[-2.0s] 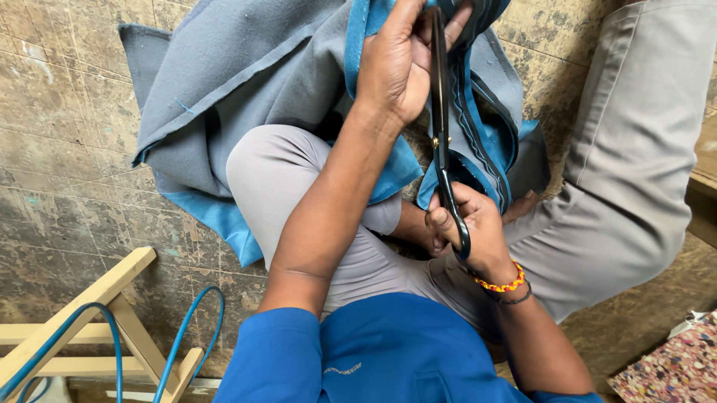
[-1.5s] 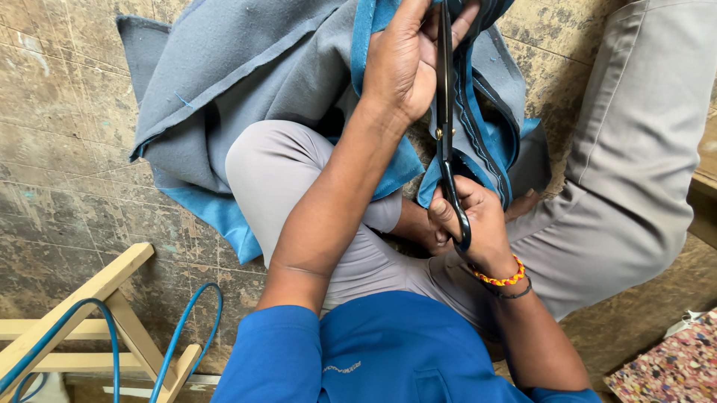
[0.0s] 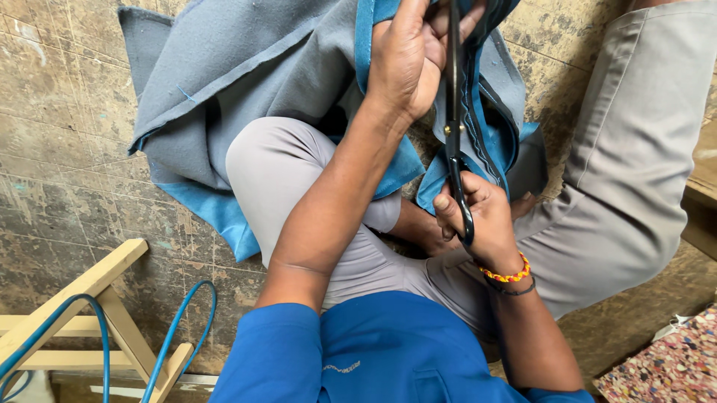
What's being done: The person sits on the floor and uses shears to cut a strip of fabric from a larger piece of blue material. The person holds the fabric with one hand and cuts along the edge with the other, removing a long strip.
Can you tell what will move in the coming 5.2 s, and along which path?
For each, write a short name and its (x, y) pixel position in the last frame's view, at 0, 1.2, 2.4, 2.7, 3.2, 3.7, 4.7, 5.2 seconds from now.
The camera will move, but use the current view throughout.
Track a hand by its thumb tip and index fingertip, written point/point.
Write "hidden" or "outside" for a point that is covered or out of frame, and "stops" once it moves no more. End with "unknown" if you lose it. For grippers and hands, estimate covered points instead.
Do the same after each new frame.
large black shears: (454, 128) (455, 129) (459, 120) (463, 120) outside outside (465, 0) outside
blue and grey zippered fabric cover: (334, 74) (331, 73) (330, 68) (330, 68) (335, 66) (331, 82) (331, 97) (335, 93)
left hand: outside outside outside outside outside (406, 50)/(419, 45) (366, 99)/(365, 89) (354, 114)/(339, 115)
right hand: (435, 197)/(443, 204) (441, 199)/(448, 205) (440, 192)/(457, 200) (444, 192)/(460, 200) (478, 50)/(511, 37) (424, 45)/(451, 41) (387, 84)/(405, 79) (379, 87)/(392, 83)

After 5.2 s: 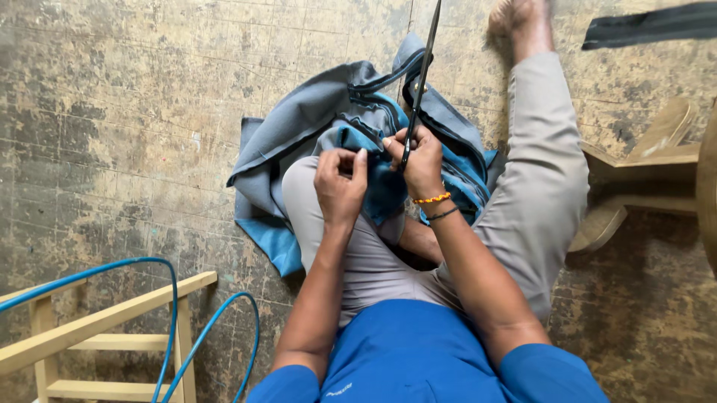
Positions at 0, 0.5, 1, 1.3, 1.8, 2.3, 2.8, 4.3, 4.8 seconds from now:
large black shears: (428, 58) (425, 70) (405, 56) (422, 60) (422, 55) (430, 62) (422, 58) (429, 176) (429, 172)
blue and grey zippered fabric cover: (356, 146) (350, 143) (357, 130) (355, 130) (353, 129) (353, 130) (350, 129) (342, 130) (343, 129)
left hand: (368, 152)/(360, 158) (367, 129)/(369, 140) (370, 115)/(368, 122) (358, 130)/(352, 133) (378, 138)/(368, 125) (377, 126)/(363, 118) (359, 115)/(350, 117) (376, 90)/(393, 90) (376, 89)/(392, 96)
right hand: (385, 141)/(395, 139) (384, 135)/(393, 133) (384, 117)/(395, 114) (385, 110)/(395, 107) (383, 107)/(394, 103) (381, 111)/(391, 110) (374, 111)/(386, 110) (434, 224)/(442, 232) (431, 220)/(443, 230)

